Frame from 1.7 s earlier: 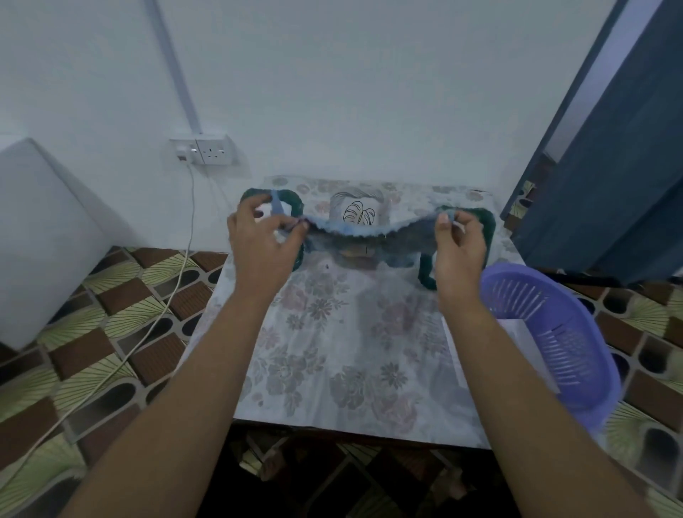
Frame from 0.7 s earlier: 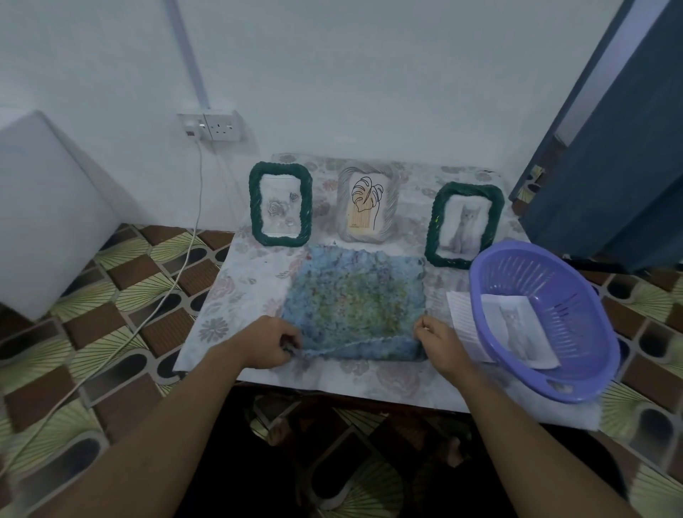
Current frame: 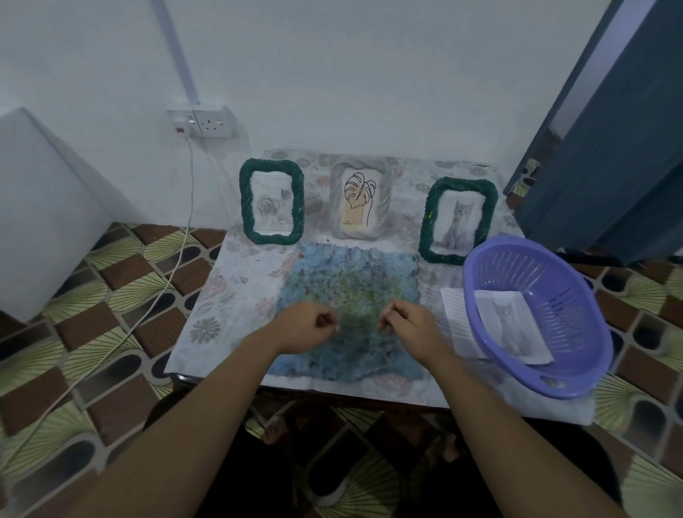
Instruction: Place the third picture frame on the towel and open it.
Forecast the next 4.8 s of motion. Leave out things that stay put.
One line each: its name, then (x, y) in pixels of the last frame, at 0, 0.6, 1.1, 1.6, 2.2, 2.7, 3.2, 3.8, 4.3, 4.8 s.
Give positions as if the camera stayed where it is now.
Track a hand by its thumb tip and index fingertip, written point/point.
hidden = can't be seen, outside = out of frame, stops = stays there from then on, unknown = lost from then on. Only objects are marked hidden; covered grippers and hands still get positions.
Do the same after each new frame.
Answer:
green picture frame: (458, 221) (458, 221) (457, 220) (447, 201) (371, 261) (343, 251) (349, 267) (352, 272) (350, 271) (346, 275)
brown cardboard frame backing: hidden hidden hidden hidden hidden (330, 255) (347, 267) (351, 272) (350, 272) (346, 277)
cat picture paper: (458, 222) (458, 222) (457, 222) (447, 203) (372, 261) hidden hidden hidden hidden hidden
left hand: (338, 325)/(336, 329) (419, 249)/(412, 232) (421, 246)/(422, 239) (410, 213)/(414, 212) (338, 278)/(347, 270) (335, 279)/(338, 274) (355, 302)/(362, 289) (310, 274)/(316, 285) (336, 265)/(333, 284) (340, 298)/(323, 299)
right hand: (387, 310)/(381, 326) (445, 232)/(453, 223) (483, 231)/(508, 218) (471, 217)/(470, 206) (405, 279)/(409, 256) (346, 280)/(334, 277) (374, 283)/(361, 280) (386, 287)/(382, 275) (386, 282)/(386, 277) (349, 300)/(377, 288)

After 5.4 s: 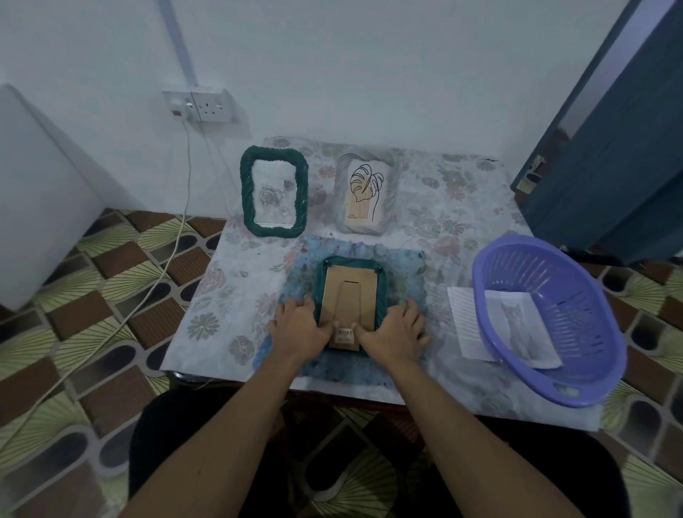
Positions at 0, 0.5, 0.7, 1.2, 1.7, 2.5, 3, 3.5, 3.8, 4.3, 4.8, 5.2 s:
left hand: (336, 320)/(314, 309) (337, 320)/(311, 296) (338, 321)/(305, 289) (324, 276)/(316, 260) (332, 265)/(325, 269) (336, 296)/(310, 270) (341, 310)/(313, 278) stops
right hand: (351, 323)/(390, 311) (352, 324)/(378, 281) (354, 324)/(370, 285) (354, 324)/(367, 286) (353, 324)/(367, 286) (353, 324)/(367, 286) (355, 322)/(386, 277) (373, 269)/(383, 279) (378, 269)/(383, 279) (387, 274)/(385, 280) (358, 316)/(362, 292) (359, 322)/(355, 297)

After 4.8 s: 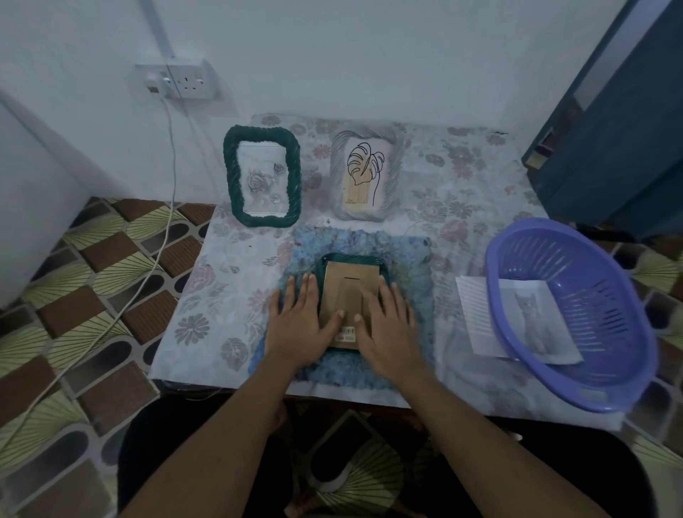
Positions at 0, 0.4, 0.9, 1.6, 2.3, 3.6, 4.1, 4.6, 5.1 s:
left hand: (340, 308)/(309, 273) (341, 309)/(309, 273) (319, 334)/(316, 324) (320, 349)/(317, 342) (320, 348)/(319, 343) (335, 328)/(332, 295) (335, 329)/(332, 296) (336, 329)/(332, 296) (338, 331)/(325, 292)
right hand: (360, 314)/(364, 286) (361, 321)/(357, 291) (360, 321)/(355, 293) (360, 320)/(355, 293) (359, 321)/(355, 293) (374, 324)/(395, 285) (376, 340)/(393, 296) (383, 333)/(393, 295) (379, 329)/(393, 296)

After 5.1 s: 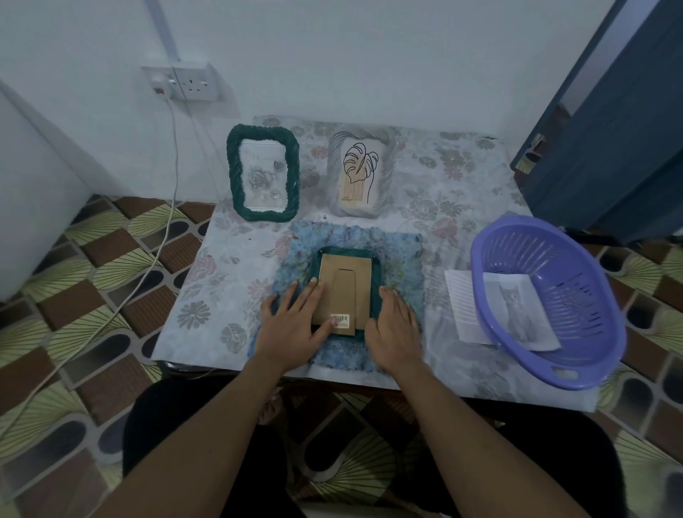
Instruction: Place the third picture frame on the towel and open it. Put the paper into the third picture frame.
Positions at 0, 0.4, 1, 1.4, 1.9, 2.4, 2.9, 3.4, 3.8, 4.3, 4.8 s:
brown cardboard frame backing: (344, 293) (344, 293) (345, 291) (338, 281) (339, 282) (273, 273) (247, 295) (248, 293) (246, 298) stops
cat picture paper: hidden hidden hidden (357, 264) (343, 290) (343, 290) (343, 290) (343, 290) (343, 290) (348, 290) (378, 280)
left hand: (333, 317)/(321, 282) (328, 312)/(314, 285) (321, 308)/(315, 285) (314, 305)/(316, 285) (312, 291)/(317, 283) (273, 280)/(251, 277) (247, 307)/(219, 297) (263, 301)/(257, 288) (336, 303)/(314, 299) (335, 315)/(318, 298) (354, 289)/(352, 282)
right hand: (371, 317)/(385, 286) (368, 307)/(368, 291) (368, 298)/(356, 299) (342, 279)/(349, 298) (357, 284)/(361, 304) (287, 281)/(296, 270) (255, 329)/(268, 324) (284, 301)/(283, 287) (370, 302)/(361, 289) (367, 320)/(372, 300) (389, 314)/(381, 295)

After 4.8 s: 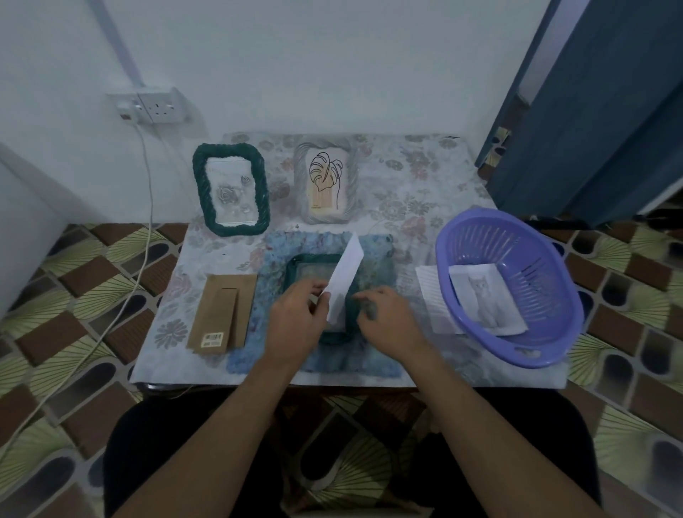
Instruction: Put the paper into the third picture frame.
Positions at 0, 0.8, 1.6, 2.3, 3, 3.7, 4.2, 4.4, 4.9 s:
cat picture paper: (341, 281) (430, 288) (435, 293) stops
cat picture paper: (487, 299) (487, 299) (487, 299) (488, 290) (476, 243) (322, 287) (312, 292) stops
left hand: (325, 292)/(322, 286) (402, 295)/(404, 299) (419, 296)/(430, 302) (451, 286)/(439, 289) (437, 268)/(430, 275) (307, 295)/(296, 290) (304, 299)/(289, 286) (305, 300)/(293, 298) (303, 297)/(296, 301)
right hand: (362, 314)/(354, 296) (458, 292)/(465, 290) (464, 280)/(454, 279) (473, 307)/(484, 303) (460, 253)/(480, 265) (341, 280)/(348, 295) (339, 306)/(350, 294) stops

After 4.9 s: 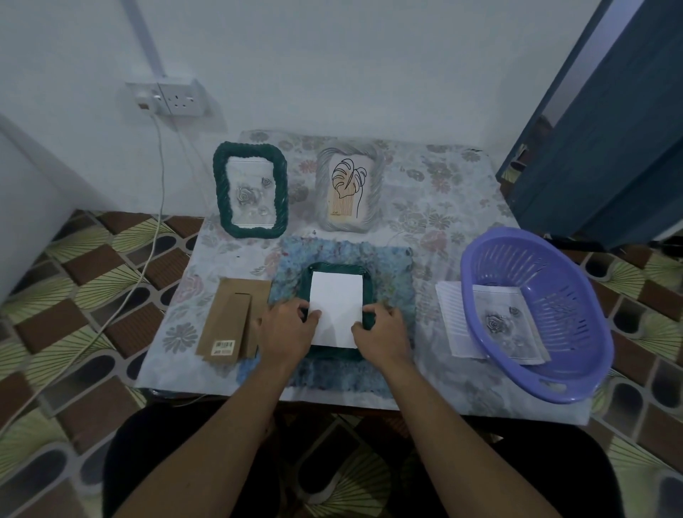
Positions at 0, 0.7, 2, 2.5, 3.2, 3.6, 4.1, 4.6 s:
brown cardboard frame backing: (234, 318) (238, 315) (326, 288) (337, 305) stops
cat picture paper: (336, 309) (318, 334) (318, 334) hidden hidden hidden hidden hidden
left hand: (318, 309)/(310, 312) (227, 320)/(206, 318) (297, 291)/(295, 295) (312, 304)/(307, 307) (312, 305)/(309, 309) (314, 305)/(312, 311) (315, 305)/(311, 311) (311, 293)/(310, 291)
right hand: (357, 320)/(363, 307) (254, 338)/(257, 314) (349, 296)/(353, 289) (360, 311)/(366, 307) (358, 311)/(363, 307) (359, 309)/(363, 307) (358, 309)/(363, 308) (360, 299)/(364, 284)

